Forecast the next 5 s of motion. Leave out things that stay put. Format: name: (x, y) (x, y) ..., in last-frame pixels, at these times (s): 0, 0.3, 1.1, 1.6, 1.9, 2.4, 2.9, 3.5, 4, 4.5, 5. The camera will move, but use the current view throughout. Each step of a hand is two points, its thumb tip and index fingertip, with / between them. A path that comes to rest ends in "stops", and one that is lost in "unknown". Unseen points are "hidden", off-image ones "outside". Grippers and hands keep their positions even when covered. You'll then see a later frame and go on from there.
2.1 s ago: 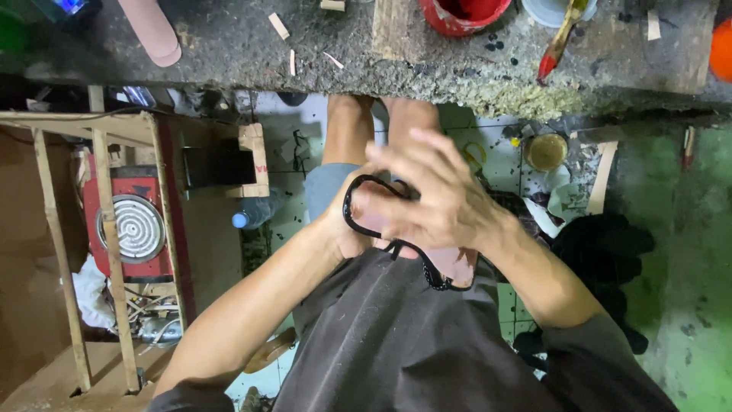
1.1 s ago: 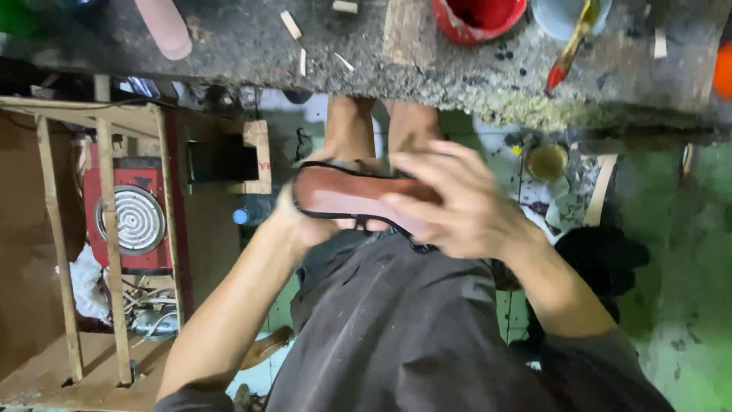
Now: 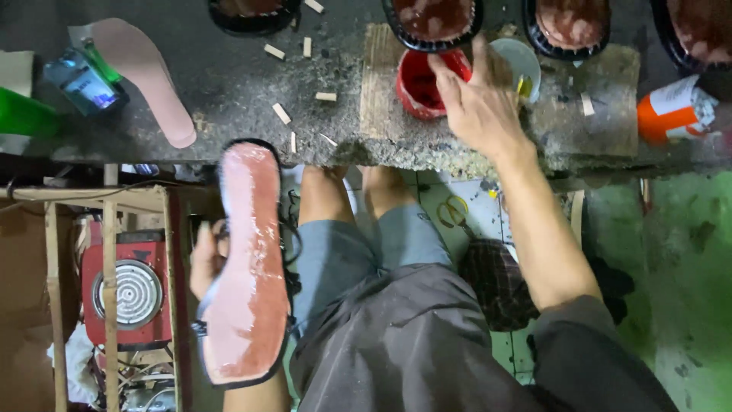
black strappy sandal with pinkish-brown sole: (249, 265) (302, 266) (340, 288) (338, 290) (339, 287) (340, 283) (343, 275) (348, 275) (352, 273) (316, 283) (349, 253)
left hand: (208, 226)/(225, 224) (266, 239)/(275, 229) (315, 267)/(303, 290) (320, 261)/(306, 287) (321, 254)/(305, 282) (327, 246)/(314, 275) (331, 237)/(320, 266) (337, 240)/(329, 266) (336, 240)/(326, 268) (312, 231)/(327, 225) (302, 236)/(319, 243)
right hand: (438, 76)/(437, 63) (464, 95)/(447, 99) (363, 242)/(351, 211) (364, 244)/(350, 217) (371, 252)/(353, 215) (366, 253)/(346, 224) (363, 260)/(346, 233) (370, 267)/(349, 242) (384, 256)/(360, 232) (381, 246)/(359, 231) (411, 192)/(406, 196)

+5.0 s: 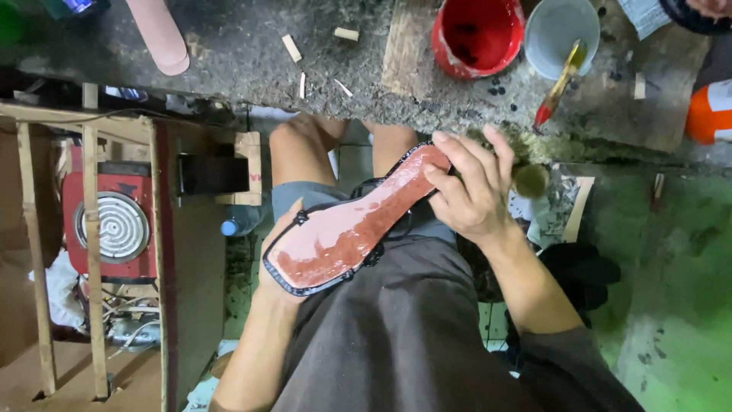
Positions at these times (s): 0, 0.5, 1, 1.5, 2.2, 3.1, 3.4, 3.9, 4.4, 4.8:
black strappy sandal with pinkish-brown sole: (355, 223) (337, 193) (351, 212) (347, 218) (343, 207) (348, 218) (347, 215) (352, 217) (354, 214) (357, 203)
left hand: (306, 199)/(323, 208) (277, 207)/(289, 209) (298, 248)/(332, 192) (292, 241)/(328, 189) (284, 219)/(333, 179) (310, 232)/(341, 185) (294, 241)/(329, 240) (306, 247)/(323, 259) (318, 248)/(307, 274) (318, 245)/(311, 269)
right hand: (432, 166)/(425, 169) (479, 22)/(485, 4) (383, 214)/(370, 178) (367, 216)/(358, 181) (387, 201)/(371, 169) (376, 263)/(349, 219) (372, 248)/(349, 215) (388, 249)/(364, 212) (375, 229)/(359, 194) (367, 252)/(352, 212)

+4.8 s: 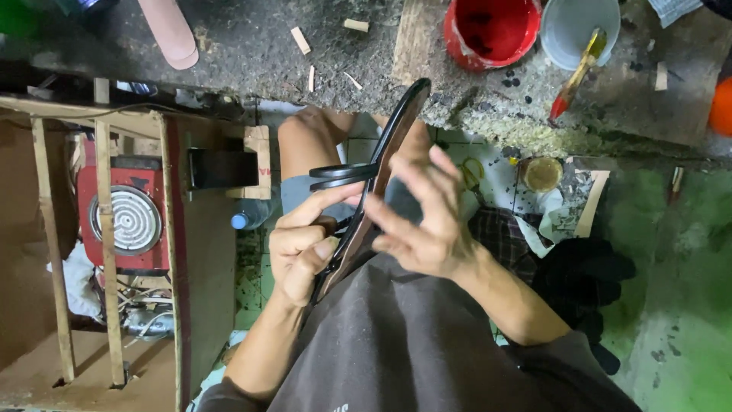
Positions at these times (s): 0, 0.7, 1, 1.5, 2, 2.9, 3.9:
black strappy sandal with pinkish-brown sole: (369, 200) (361, 178) (365, 171) (368, 171) (367, 161) (381, 164) (386, 170)
left hand: (330, 243)/(323, 266) (321, 223)/(328, 244) (319, 219)/(340, 232) (318, 199)/(362, 196) (319, 196)/(354, 204) (311, 202)/(344, 239) (327, 211)/(356, 241)
right hand: (379, 250)/(364, 209) (375, 265)/(348, 226) (374, 252)/(352, 210) (364, 249)/(353, 216) (376, 260)/(348, 229) (427, 239)/(383, 204) (410, 264)/(380, 244)

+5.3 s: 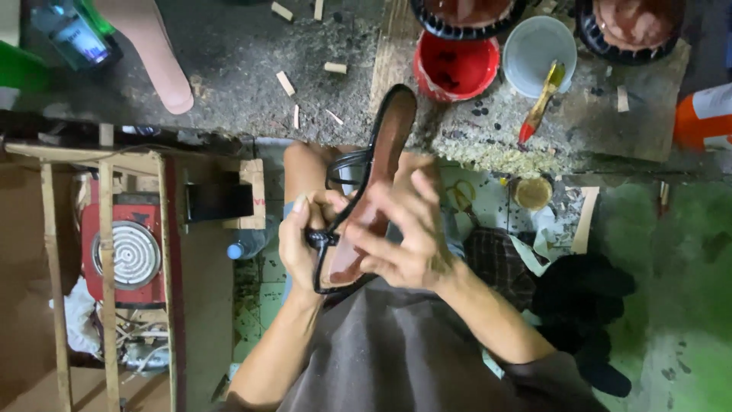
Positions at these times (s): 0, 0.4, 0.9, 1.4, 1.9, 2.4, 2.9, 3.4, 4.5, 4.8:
black strappy sandal with pinkish-brown sole: (371, 192) (357, 176) (359, 186) (361, 188) (375, 197) (374, 205) (375, 209) (367, 206) stops
left hand: (300, 203)/(326, 227) (315, 204)/(323, 181) (337, 206)/(329, 205) (339, 212)/(331, 211) (341, 225)/(347, 240) (338, 231)/(348, 243) (337, 233)/(349, 244) (333, 228)/(343, 235) (336, 222)/(345, 228) (338, 217)/(344, 217)
right hand: (367, 259)/(353, 221) (472, 55)/(483, 24) (388, 193)/(380, 163) (362, 224)/(345, 199) (368, 281)/(353, 237) (369, 295)/(352, 260) (366, 286)/(350, 255) (391, 253)/(361, 236) (378, 266)/(354, 240) (366, 291)/(346, 257)

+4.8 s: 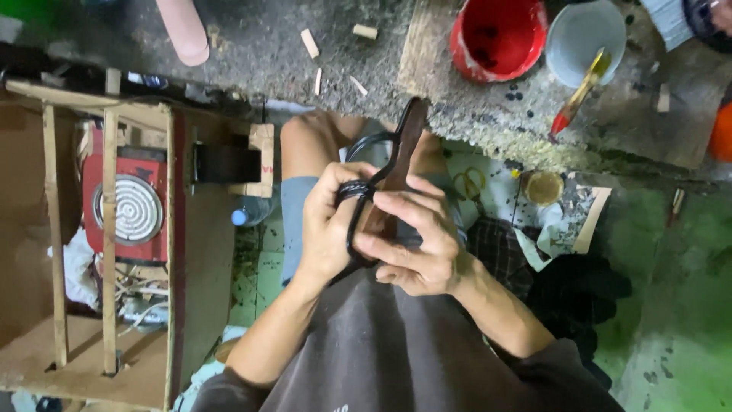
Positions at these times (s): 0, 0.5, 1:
black strappy sandal with pinkish-brown sole: (391, 181) (362, 196) (378, 212)
left hand: (356, 190)/(364, 190) (323, 192)/(324, 162) (348, 191)/(359, 174)
right hand: (383, 269)/(363, 232) (515, 41)/(521, 17) (390, 265)/(364, 213)

